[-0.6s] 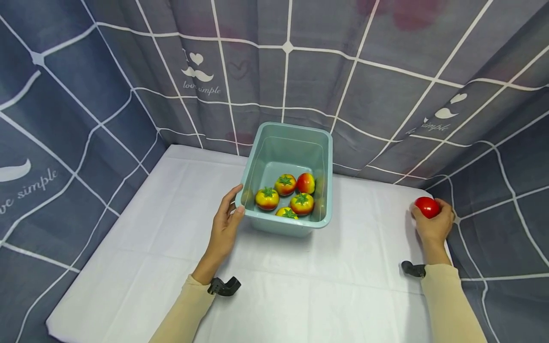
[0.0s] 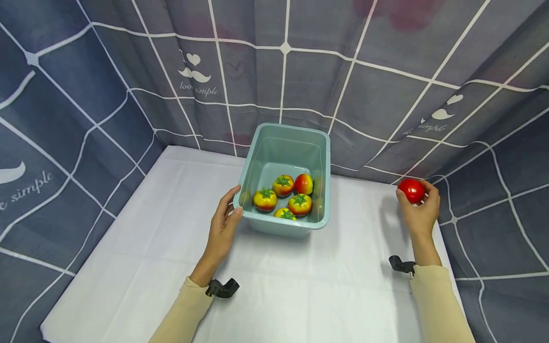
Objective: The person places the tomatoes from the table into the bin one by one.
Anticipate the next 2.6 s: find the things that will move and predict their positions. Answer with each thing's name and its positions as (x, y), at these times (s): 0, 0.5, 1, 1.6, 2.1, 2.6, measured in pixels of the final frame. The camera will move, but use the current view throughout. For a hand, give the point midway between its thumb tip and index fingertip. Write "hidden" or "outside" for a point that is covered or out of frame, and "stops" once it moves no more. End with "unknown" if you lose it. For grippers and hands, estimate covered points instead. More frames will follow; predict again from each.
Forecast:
red and yellow tomato: (412, 191) (387, 171) (347, 155) (315, 147) (285, 166) (285, 166)
right hand: (413, 185) (386, 165) (345, 151) (310, 143) (308, 147) (329, 159)

